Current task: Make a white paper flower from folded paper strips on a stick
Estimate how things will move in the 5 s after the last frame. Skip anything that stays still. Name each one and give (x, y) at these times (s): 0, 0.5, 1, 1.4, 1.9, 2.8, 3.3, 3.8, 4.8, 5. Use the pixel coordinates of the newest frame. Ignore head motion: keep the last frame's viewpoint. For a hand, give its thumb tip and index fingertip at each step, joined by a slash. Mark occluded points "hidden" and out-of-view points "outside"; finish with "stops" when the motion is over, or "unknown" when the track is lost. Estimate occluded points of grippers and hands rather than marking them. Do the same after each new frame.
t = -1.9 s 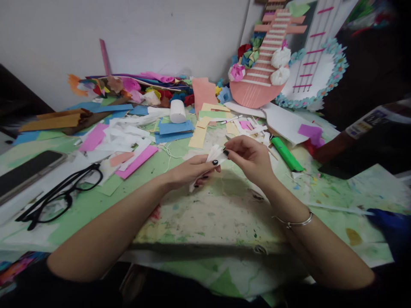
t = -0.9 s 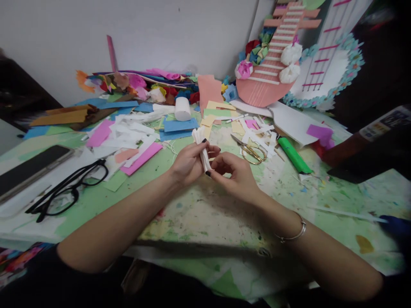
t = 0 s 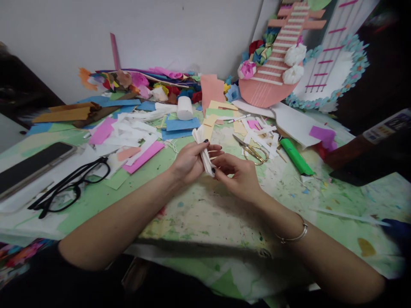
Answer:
pleated white paper strip: (204, 154) (195, 151) (217, 166) (215, 165) (208, 164) (205, 165) (209, 166) (211, 166) (220, 182) (224, 202)
left hand: (209, 142)/(215, 146) (208, 138)/(201, 146) (223, 170)/(223, 167) (209, 167)/(214, 164) (199, 164)/(207, 157) (200, 166)/(204, 164) (199, 166)/(200, 165) (200, 167)/(204, 165) (211, 180)/(206, 184) (214, 197)/(210, 199)
right hand: (216, 170)/(214, 167) (221, 166)/(217, 159) (224, 163)/(215, 159) (225, 162)/(216, 161) (226, 162)/(216, 159) (222, 165)/(211, 164) (223, 167)/(218, 162) (222, 168)/(219, 164) (233, 154)/(223, 156) (210, 147)/(208, 148)

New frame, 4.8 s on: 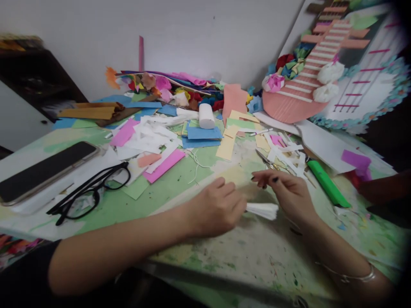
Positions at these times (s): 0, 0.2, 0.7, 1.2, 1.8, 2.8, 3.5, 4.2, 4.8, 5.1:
pleated white paper strip: (252, 209) (262, 238) (259, 239) (245, 192) (220, 165) (247, 175) (248, 176) (247, 167) (249, 169) (258, 179)
thin white string: (196, 167) (196, 167) (207, 160) (234, 147) (261, 138) (289, 168) (266, 174) (262, 175) (259, 179) hidden
left hand: (241, 205)/(234, 208) (250, 229)/(241, 228) (248, 233)/(239, 231) (235, 193)/(234, 195) (228, 164)/(226, 176) (256, 174)/(249, 182) (256, 175)/(251, 185) (247, 172)/(246, 176) (247, 177)/(247, 175) (258, 184)/(250, 193)
right hand: (269, 178)/(254, 177) (239, 166)/(235, 165) (219, 154)/(218, 157) (241, 146)/(241, 143) (262, 140)/(259, 133) (282, 169)/(282, 170) (269, 177)/(269, 185) (267, 179)/(265, 185) (263, 180)/(263, 174) (262, 186)/(261, 177)

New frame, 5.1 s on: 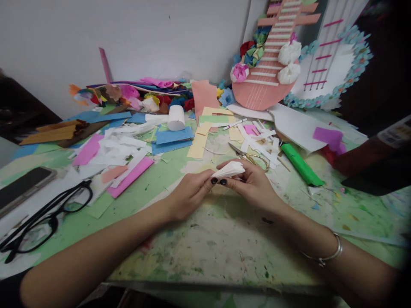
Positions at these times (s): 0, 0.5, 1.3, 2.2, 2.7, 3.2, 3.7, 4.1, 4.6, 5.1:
pleated white paper strip: (218, 174) (217, 174) (216, 185) (218, 193) (218, 183) (223, 192) (216, 177) (229, 194) (226, 187) (217, 171)
thin white string: hidden hidden hidden (226, 200) (227, 188) hidden hidden hidden (230, 180) (219, 179)
left hand: (217, 180)/(214, 190) (216, 177)/(218, 181) (218, 184)/(217, 191) (221, 191)/(220, 198) (220, 187)/(216, 200) (222, 195)/(216, 208) (212, 182)/(210, 191) (217, 194)/(220, 194) (217, 190)/(226, 185) (221, 176)/(223, 176)
right hand: (219, 181)/(221, 172) (223, 172)/(223, 176) (233, 177)/(220, 180) (231, 188)/(219, 187) (243, 182)/(233, 190) (227, 184)/(226, 188) (225, 187)/(223, 195) (230, 184)/(229, 190) (227, 185)/(228, 185) (224, 179)/(222, 183)

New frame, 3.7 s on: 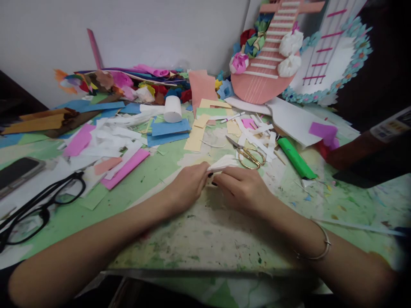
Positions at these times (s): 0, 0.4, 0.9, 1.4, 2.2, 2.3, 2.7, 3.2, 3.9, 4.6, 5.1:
pleated white paper strip: (213, 169) (226, 186) (223, 179) (214, 162) (211, 169) (212, 172) (213, 176) (214, 177) (216, 189) (220, 190) (219, 191)
thin white string: hidden hidden (227, 172) (216, 171) (214, 173) (214, 173) (213, 174) (211, 176) (217, 181) stops
left hand: (209, 174)/(207, 183) (214, 186)/(217, 186) (214, 181)/(223, 176) (218, 168)/(220, 168) (215, 169)/(213, 161) (216, 170)/(214, 165) (221, 184)/(221, 174) (218, 179)/(218, 187) (215, 185)/(217, 188) (217, 185)/(217, 188) (217, 183)/(216, 185)
right hand: (222, 179)/(219, 186) (227, 176)/(225, 181) (224, 177)/(225, 176) (221, 171)/(219, 175) (225, 171)/(218, 175) (225, 171)/(218, 175) (227, 170)/(222, 175) (222, 175)/(221, 177) (215, 179)/(221, 181) (215, 179)/(220, 179) (221, 183)/(219, 177)

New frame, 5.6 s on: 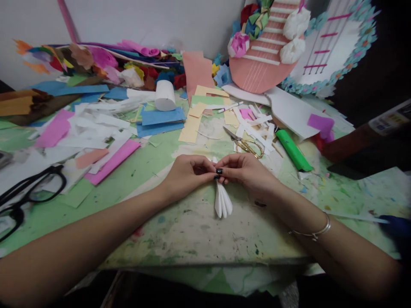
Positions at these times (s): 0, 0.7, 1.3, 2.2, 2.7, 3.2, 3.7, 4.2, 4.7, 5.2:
pleated white paper strip: (219, 184) (228, 185) (228, 185) (230, 183) (229, 183) (215, 174) (219, 175) stops
thin white string: (217, 175) (224, 171) (224, 174) (226, 171) (225, 168) (223, 166) stops
left hand: (218, 175)/(216, 175) (224, 175)/(223, 176) (228, 176)/(222, 176) (227, 174)/(222, 171) (223, 169)/(227, 168) (221, 163)/(220, 162) (226, 167)/(221, 169) stops
right hand: (215, 172)/(216, 169) (223, 167)/(225, 167) (223, 173)/(226, 174) (225, 168)/(226, 173) (225, 166)/(225, 172) (221, 172)/(223, 164) (227, 164)/(220, 164) (226, 167)/(224, 169) (224, 167)/(225, 165) (222, 167)/(225, 170)

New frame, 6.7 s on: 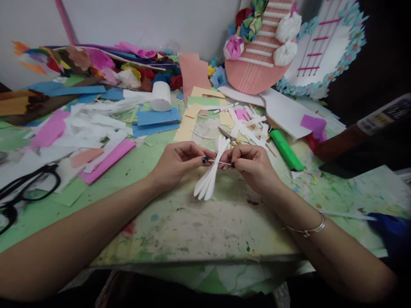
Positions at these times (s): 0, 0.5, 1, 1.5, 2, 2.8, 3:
thin white string: (221, 163) (220, 164) (219, 162) (215, 156) (212, 162) (210, 159) (210, 159)
left hand: (208, 160)/(203, 162) (208, 164)/(204, 167) (205, 158)/(199, 160) (204, 153)/(199, 155) (211, 161)/(204, 161) (205, 159)/(216, 160) (205, 157)/(212, 161)
right hand: (232, 167)/(237, 170) (233, 168)/(238, 172) (231, 166)/(238, 170) (226, 157)/(227, 158) (217, 163)/(221, 161) (217, 164)/(212, 164) (216, 164)/(212, 164)

